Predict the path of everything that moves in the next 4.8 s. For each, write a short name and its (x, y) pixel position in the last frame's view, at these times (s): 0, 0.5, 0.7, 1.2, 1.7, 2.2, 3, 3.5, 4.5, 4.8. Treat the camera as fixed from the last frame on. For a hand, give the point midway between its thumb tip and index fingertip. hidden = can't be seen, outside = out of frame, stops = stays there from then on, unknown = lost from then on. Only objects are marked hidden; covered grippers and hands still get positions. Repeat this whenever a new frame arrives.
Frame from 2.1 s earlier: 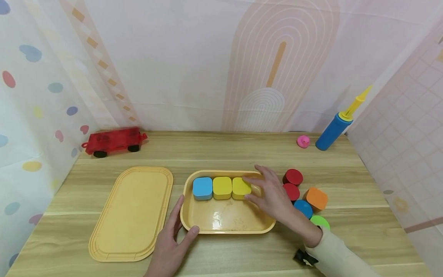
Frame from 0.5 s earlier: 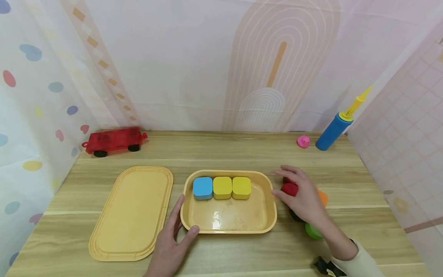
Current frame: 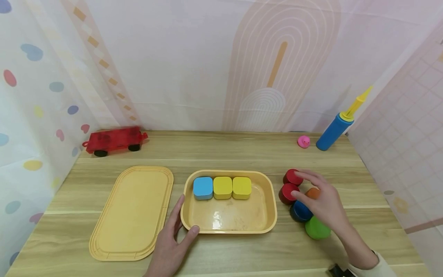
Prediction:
orange rounded square block: (313, 193) (313, 193) (313, 193) (313, 193) (317, 198) (319, 196) (321, 196) (326, 189) (304, 186) (295, 187)
right hand: (282, 183) (299, 186) (303, 188) (306, 193) (307, 198) (311, 195) (311, 195) (317, 188) (296, 185) (287, 185)

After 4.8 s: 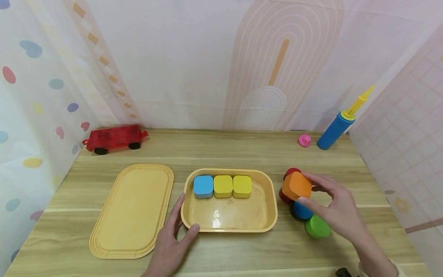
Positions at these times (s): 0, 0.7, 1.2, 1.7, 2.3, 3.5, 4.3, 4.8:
orange rounded square block: (296, 187) (278, 190) (267, 193) (262, 196) (260, 199) (257, 190) stops
right hand: (288, 184) (267, 189) (256, 193) (252, 196) (250, 198) (249, 189) (252, 192) (259, 189)

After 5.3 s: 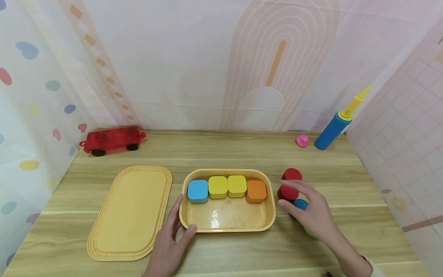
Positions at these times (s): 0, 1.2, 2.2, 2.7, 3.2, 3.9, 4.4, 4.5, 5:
green cylinder block: (319, 223) (319, 223) (316, 226) (316, 226) (317, 227) (328, 226) (324, 216) (320, 213) (291, 211)
right hand: (267, 190) (292, 200) (300, 219) (304, 223) (303, 223) (315, 221) (311, 212) (306, 210) (278, 208)

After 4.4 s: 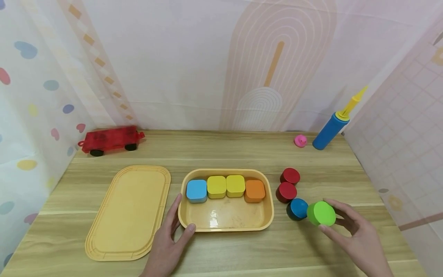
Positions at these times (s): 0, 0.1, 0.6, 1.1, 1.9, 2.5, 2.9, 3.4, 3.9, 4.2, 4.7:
green cylinder block: (321, 214) (317, 211) (289, 210) (269, 201) (238, 203) (218, 213) (215, 215) (206, 216) (197, 215) stops
right hand: (309, 211) (305, 209) (277, 208) (256, 199) (227, 202) (207, 213) (204, 215) (199, 216) (195, 215) (194, 214) (198, 208)

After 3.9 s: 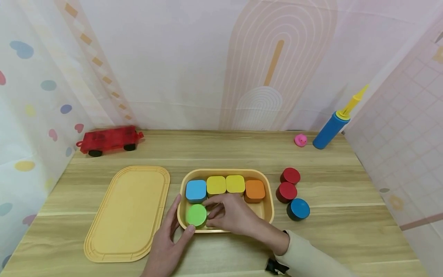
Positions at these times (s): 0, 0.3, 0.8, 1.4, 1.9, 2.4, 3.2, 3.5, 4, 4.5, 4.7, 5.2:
right hand: (195, 216) (193, 215) (198, 208) (217, 203) (246, 199) (274, 198) (289, 204) (287, 206) (288, 207) (289, 207) (290, 206) (286, 202)

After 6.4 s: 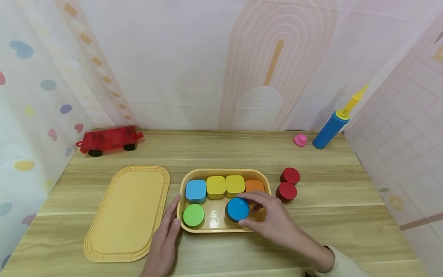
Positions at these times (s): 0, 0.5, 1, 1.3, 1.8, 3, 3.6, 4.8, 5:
blue cylinder block: (237, 209) (226, 211) (219, 213) (218, 216) (214, 218) stops
right hand: (227, 208) (215, 211) (209, 213) (208, 215) (207, 216) (227, 196) (262, 174) (276, 171) (277, 171)

